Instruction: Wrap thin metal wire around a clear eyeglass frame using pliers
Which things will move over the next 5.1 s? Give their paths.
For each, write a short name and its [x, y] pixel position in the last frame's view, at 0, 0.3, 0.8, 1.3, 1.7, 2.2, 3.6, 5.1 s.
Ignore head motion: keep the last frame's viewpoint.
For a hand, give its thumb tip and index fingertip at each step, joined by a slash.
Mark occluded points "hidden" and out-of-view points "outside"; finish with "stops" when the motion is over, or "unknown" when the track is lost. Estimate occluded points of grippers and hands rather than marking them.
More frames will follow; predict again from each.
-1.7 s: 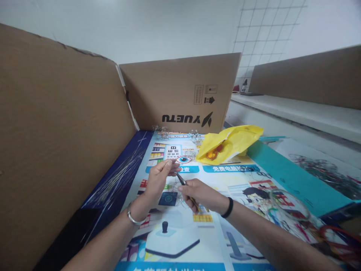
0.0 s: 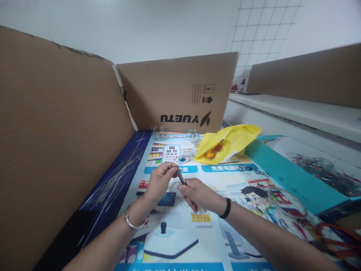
needle-nose pliers: [184, 181] [185, 183] [187, 183] [192, 177] [191, 178] [190, 179] [193, 181] [194, 180]
left hand: [176, 168]/[178, 169] [177, 169]/[177, 169] [178, 169]/[178, 170] [179, 172]/[181, 173] [179, 175]/[184, 178] [179, 176]/[183, 174] [177, 177]/[174, 183] [180, 180]/[178, 183]
right hand: [178, 187]/[185, 196] [180, 189]/[187, 196] [185, 189]/[193, 194] [188, 180]/[196, 184] [186, 181]/[193, 186] [185, 183]/[192, 187] [195, 182]/[197, 182] [196, 180]/[198, 181]

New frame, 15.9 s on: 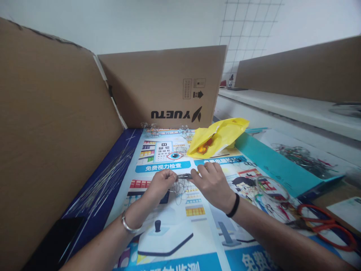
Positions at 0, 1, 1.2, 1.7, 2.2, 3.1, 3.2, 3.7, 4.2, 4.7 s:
needle-nose pliers: [188, 176] [190, 176] [191, 176] [191, 176] [192, 175] [191, 177] [191, 177] [190, 175] [196, 171] [195, 171]
right hand: [192, 177]/[196, 174] [191, 179]/[197, 176] [191, 180]/[198, 177] [192, 179]/[199, 177] [192, 179]/[199, 178] [191, 181]/[199, 179] [191, 180]/[198, 179] [191, 180]/[198, 179] [194, 175]/[201, 172] [195, 175]/[203, 174]

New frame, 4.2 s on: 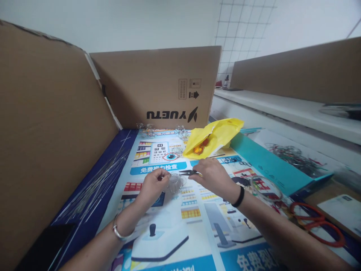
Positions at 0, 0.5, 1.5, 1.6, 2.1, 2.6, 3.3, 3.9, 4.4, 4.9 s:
needle-nose pliers: [191, 172] [191, 172] [190, 174] [190, 174] [187, 179] [189, 183] [186, 183] [186, 185] stops
thin silver wire frame: [174, 185] [176, 187] [178, 188] [178, 188] [176, 192] [174, 194] [174, 196] stops
right hand: [190, 176]/[197, 173] [191, 176]/[199, 175] [190, 177]/[198, 176] [190, 177]/[198, 176] [188, 183]/[196, 181] [189, 186]/[197, 184] [187, 188]/[194, 184] [185, 189]/[193, 186] [188, 187]/[197, 186] [188, 188]/[198, 188]

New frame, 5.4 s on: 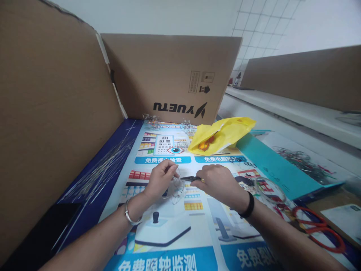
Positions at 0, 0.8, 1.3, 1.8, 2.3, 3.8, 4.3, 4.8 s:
needle-nose pliers: [193, 178] [190, 174] [193, 173] [194, 173] [193, 174] [193, 172] [189, 171] [188, 172]
thin silver wire frame: [177, 187] [177, 187] [174, 180] stops
left hand: [177, 165]/[177, 170] [177, 165]/[178, 173] [167, 159]/[170, 164] [172, 161]/[176, 167] [172, 162]/[174, 167] [174, 165]/[174, 168] stops
right hand: [193, 182]/[201, 181] [189, 177]/[198, 177] [192, 176]/[201, 178] [194, 177]/[202, 177] [193, 178]/[201, 178] [192, 176]/[200, 175] [187, 175]/[194, 171] [186, 176]/[193, 175]

